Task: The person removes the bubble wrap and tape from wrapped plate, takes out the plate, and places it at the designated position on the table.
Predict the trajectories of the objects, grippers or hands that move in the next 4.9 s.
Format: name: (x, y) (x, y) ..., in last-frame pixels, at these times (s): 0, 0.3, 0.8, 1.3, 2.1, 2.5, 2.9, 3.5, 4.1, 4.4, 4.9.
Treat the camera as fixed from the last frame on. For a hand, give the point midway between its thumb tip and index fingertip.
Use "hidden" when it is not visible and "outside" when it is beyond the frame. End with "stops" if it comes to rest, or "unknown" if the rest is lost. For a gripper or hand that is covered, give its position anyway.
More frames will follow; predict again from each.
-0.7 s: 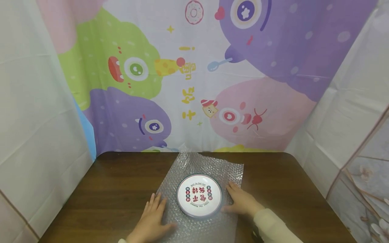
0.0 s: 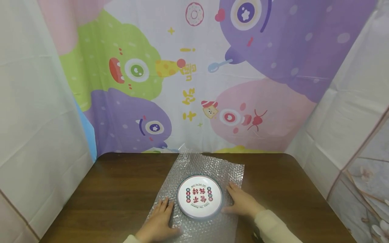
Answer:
white plate with red lettering: (199, 196) (199, 196) (199, 196) (199, 196) (200, 196) (200, 196) (200, 195) (212, 188) (240, 183) (256, 185) (272, 193)

